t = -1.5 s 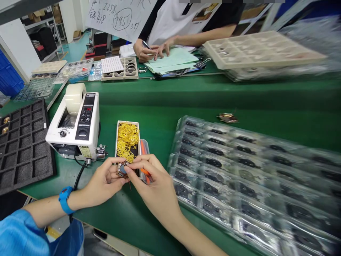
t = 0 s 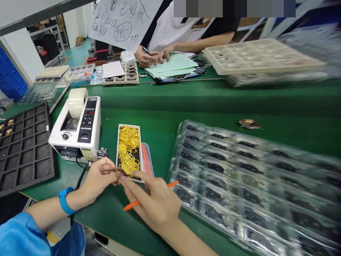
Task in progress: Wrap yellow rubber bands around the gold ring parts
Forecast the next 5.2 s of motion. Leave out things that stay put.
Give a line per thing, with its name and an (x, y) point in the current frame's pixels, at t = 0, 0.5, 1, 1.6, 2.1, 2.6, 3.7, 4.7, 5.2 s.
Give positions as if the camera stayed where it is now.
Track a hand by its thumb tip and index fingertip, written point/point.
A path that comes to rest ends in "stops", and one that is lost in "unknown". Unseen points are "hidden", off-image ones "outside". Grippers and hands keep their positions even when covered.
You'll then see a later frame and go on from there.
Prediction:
orange plastic stick: (151, 196) (148, 190) (148, 190) (147, 192) (148, 194) (155, 188) (151, 186) (156, 184) (156, 183)
gold watch case: (118, 172) (119, 174) (118, 174) (115, 176) (113, 177) (117, 182) (116, 170) (125, 181) (133, 183)
left hand: (126, 173)/(115, 172) (130, 180)/(126, 171) (128, 180)/(127, 171) (123, 180)/(128, 172) (124, 182)/(128, 174) (131, 177)/(120, 177) (119, 171)/(122, 172) (83, 160)/(85, 166) (132, 187)/(120, 193)
right hand: (129, 180)/(124, 179) (128, 175)/(125, 175) (127, 178)/(124, 176) (126, 178)/(123, 176) (127, 179)/(124, 177) (135, 174)/(130, 178) (129, 170)/(132, 189) (137, 178)/(133, 183) (140, 177)/(137, 191)

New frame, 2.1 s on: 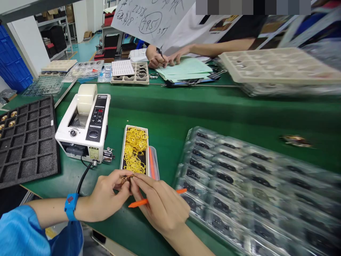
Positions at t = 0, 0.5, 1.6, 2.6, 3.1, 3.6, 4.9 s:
orange plastic stick: (157, 198) (165, 193) (160, 191) (166, 189) (168, 188) (167, 191) hidden
gold watch case: (125, 180) (130, 185) (129, 174) (148, 194) (154, 189) (144, 187) hidden
piece of clear tape: hidden hidden hidden hidden (147, 196) (137, 190) hidden
left hand: (130, 184)/(134, 176) (139, 180)/(126, 178) (125, 172)/(128, 173) (90, 158)/(92, 165) (141, 190)/(128, 195) (136, 188)/(124, 193) (54, 170)/(59, 168)
right hand: (134, 181)/(131, 179) (143, 177)/(137, 180) (137, 172)/(137, 191) (147, 182)/(140, 186) (152, 182)/(144, 194) (150, 184)/(145, 197) unknown

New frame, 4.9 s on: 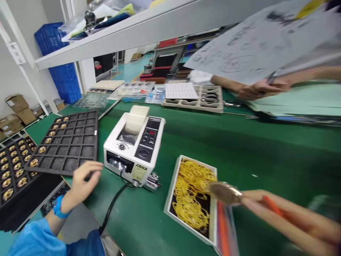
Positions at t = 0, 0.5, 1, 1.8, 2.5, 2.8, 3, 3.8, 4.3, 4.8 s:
orange plastic stick: hidden (332, 187) outside outside outside outside outside outside (213, 246) (220, 244)
gold watch case: (34, 163) (48, 139) (68, 147) (216, 207) (222, 211) (211, 207) (207, 209) (194, 210) (205, 216) (209, 224)
yellow ring: hidden hidden hidden (195, 204) (195, 207) (186, 204) (186, 206) (178, 207) (188, 213) hidden
left hand: (97, 171)/(101, 171) (49, 139)/(48, 142) unknown

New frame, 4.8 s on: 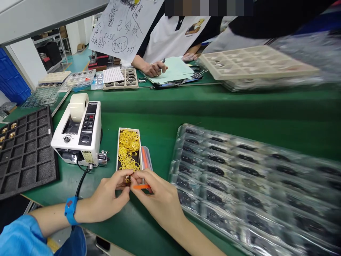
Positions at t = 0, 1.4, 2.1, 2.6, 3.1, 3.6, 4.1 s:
orange plastic stick: (141, 187) outside (151, 168) (149, 173) (147, 174) (135, 177) (140, 178)
gold watch case: (127, 181) (116, 166) (123, 172) (123, 175) (123, 175) (120, 173) (118, 175)
left hand: (130, 189)/(136, 172) (123, 169)/(116, 157) (128, 181)/(126, 164) (129, 185)/(129, 166) (130, 186)/(128, 168) (125, 172)/(122, 168) (126, 178)/(124, 180)
right hand: (134, 178)/(132, 183) outside (126, 169)/(131, 178) (128, 170)/(130, 180) (129, 170)/(130, 181) (126, 172)/(126, 176) (126, 173)/(129, 182)

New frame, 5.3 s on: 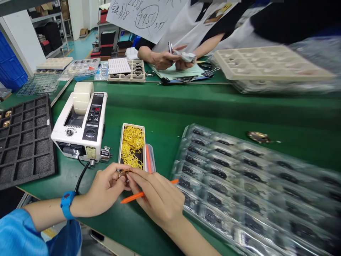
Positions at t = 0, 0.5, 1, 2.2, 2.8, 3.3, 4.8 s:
orange plastic stick: (149, 192) (150, 193) (150, 197) (151, 196) (151, 187) (156, 209) (155, 181)
gold watch case: (123, 174) (123, 175) (124, 175) (122, 178) (128, 179) (133, 173) (134, 179)
piece of clear tape: hidden hidden hidden hidden hidden (72, 157) (134, 183)
left hand: (128, 179)/(132, 171) (127, 177)/(133, 172) (131, 173)/(123, 172) (135, 182)/(124, 182) (122, 181)/(131, 169) (72, 153)/(74, 161) (131, 183)/(120, 190)
right hand: (131, 177)/(127, 176) (131, 177)/(127, 176) (136, 176)/(135, 174) (132, 180)/(134, 195) (132, 172)/(133, 188) (135, 183)/(136, 186) (144, 177)/(140, 186)

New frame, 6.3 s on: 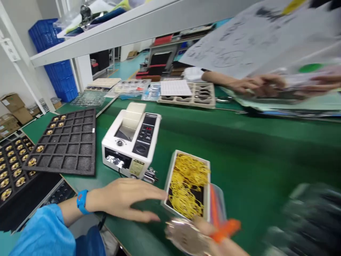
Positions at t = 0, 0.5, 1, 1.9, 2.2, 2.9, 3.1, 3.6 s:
orange plastic stick: hidden (284, 165) outside (262, 248) (267, 255) outside (242, 255) outside
gold watch case: hidden (237, 156) (305, 167) stops
gold watch case: (32, 162) (36, 146) (92, 153) (188, 191) (189, 192) (187, 195) (185, 196) (180, 197)
yellow ring: hidden hidden hidden (185, 194) (182, 193) (181, 196) (182, 197) (175, 198)
left hand: (158, 224)/(169, 204) (43, 147)/(40, 150) (85, 150)/(80, 150) (180, 193)/(195, 185) (179, 195)/(193, 187) (187, 202)/(190, 184) (186, 202)/(188, 184) (184, 200)/(184, 190)

